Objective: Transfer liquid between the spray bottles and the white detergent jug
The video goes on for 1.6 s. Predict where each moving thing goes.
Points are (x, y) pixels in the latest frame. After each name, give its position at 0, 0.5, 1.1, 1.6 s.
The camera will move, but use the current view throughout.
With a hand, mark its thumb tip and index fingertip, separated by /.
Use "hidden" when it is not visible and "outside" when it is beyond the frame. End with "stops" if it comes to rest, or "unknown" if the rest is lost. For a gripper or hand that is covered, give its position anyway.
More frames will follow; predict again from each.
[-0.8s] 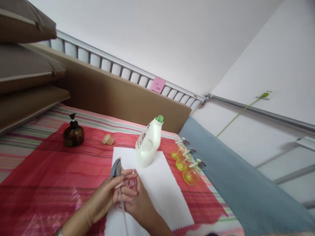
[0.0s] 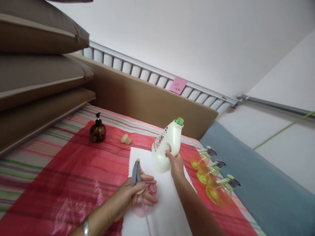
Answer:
white detergent jug: (167, 146) (204, 183) outside outside
right hand: (167, 150)/(169, 150) (216, 173)/(220, 181) outside/(233, 235) (234, 235)/(233, 226)

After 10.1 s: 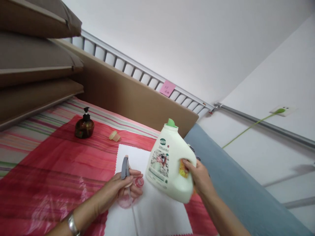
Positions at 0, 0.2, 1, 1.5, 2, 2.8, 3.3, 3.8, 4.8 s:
white detergent jug: (170, 164) (158, 147) (152, 143) stops
gray trigger spray head: (125, 168) (125, 168) (125, 166) (123, 165) (80, 153) (103, 167) (143, 169) (135, 170) (139, 176)
left hand: (134, 175)/(140, 174) (134, 174)/(139, 173) (134, 172)/(139, 172) (131, 170)/(138, 171) (99, 153)/(105, 148) (120, 168)/(125, 159) (150, 177)/(150, 169) (142, 178)/(143, 176) (138, 185)/(141, 183)
right hand: (183, 159)/(184, 159) (166, 147)/(168, 149) (157, 176)/(160, 169) (129, 200)/(132, 175) (125, 200)/(131, 174) (125, 201)/(131, 174) (126, 199)/(132, 173) (127, 197)/(132, 176) (138, 183)/(135, 177)

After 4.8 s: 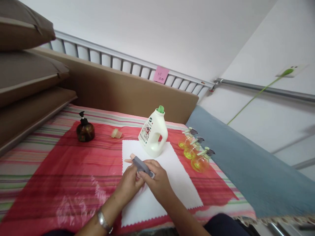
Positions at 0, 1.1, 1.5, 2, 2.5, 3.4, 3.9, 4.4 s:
left hand: (144, 174)/(146, 172) (146, 171)/(147, 166) (145, 172)/(146, 166) (145, 173)/(148, 165) (146, 173)/(146, 162) (147, 174)/(146, 162) (146, 172)/(147, 165) (146, 172)/(148, 166)
right hand: (142, 173)/(138, 168) (145, 169)/(141, 165) stops

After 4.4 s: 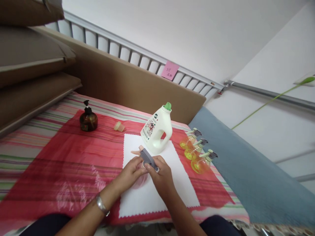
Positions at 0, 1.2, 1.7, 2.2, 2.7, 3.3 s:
clear pink spray bottle: (140, 176) (142, 176) (142, 176) (152, 173) (202, 180) (213, 180)
gray trigger spray head: (149, 159) (148, 159) (147, 159) (163, 153) (219, 164) (228, 168)
left hand: (148, 168)/(151, 162) (148, 170)/(148, 157) (147, 167)/(146, 159) (146, 168)/(144, 155) (145, 168)/(145, 160) (144, 167)/(143, 160)
right hand: (147, 164)/(144, 158) (147, 165)/(143, 157) (146, 167)/(143, 159) (162, 160)/(159, 159) (220, 167)/(216, 164) (230, 166)/(226, 166)

